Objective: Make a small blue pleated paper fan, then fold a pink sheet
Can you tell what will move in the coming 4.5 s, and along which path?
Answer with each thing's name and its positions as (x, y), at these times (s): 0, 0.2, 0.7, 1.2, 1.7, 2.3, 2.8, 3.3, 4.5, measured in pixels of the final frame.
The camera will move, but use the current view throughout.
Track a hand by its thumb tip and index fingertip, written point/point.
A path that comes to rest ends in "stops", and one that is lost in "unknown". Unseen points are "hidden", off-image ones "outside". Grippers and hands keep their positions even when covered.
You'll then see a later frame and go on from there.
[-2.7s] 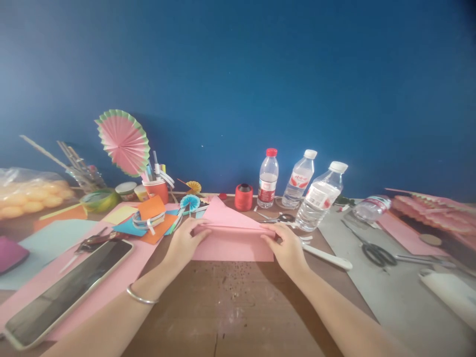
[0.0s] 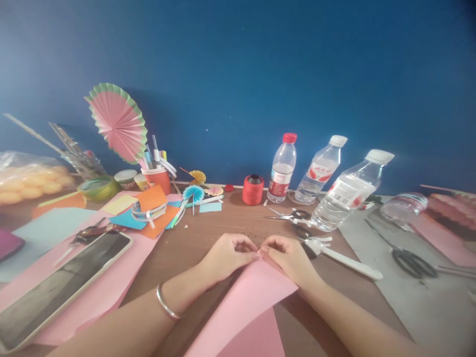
pink paper sheet: (239, 308) (238, 313) (241, 312) (242, 314) (240, 317) (234, 315) (233, 314) (230, 306) (230, 305)
left hand: (259, 255)/(259, 254) (260, 259)/(260, 255) (261, 268)/(261, 255) (260, 275)/(263, 257) (259, 270)/(261, 257) (259, 258)/(260, 255) stops

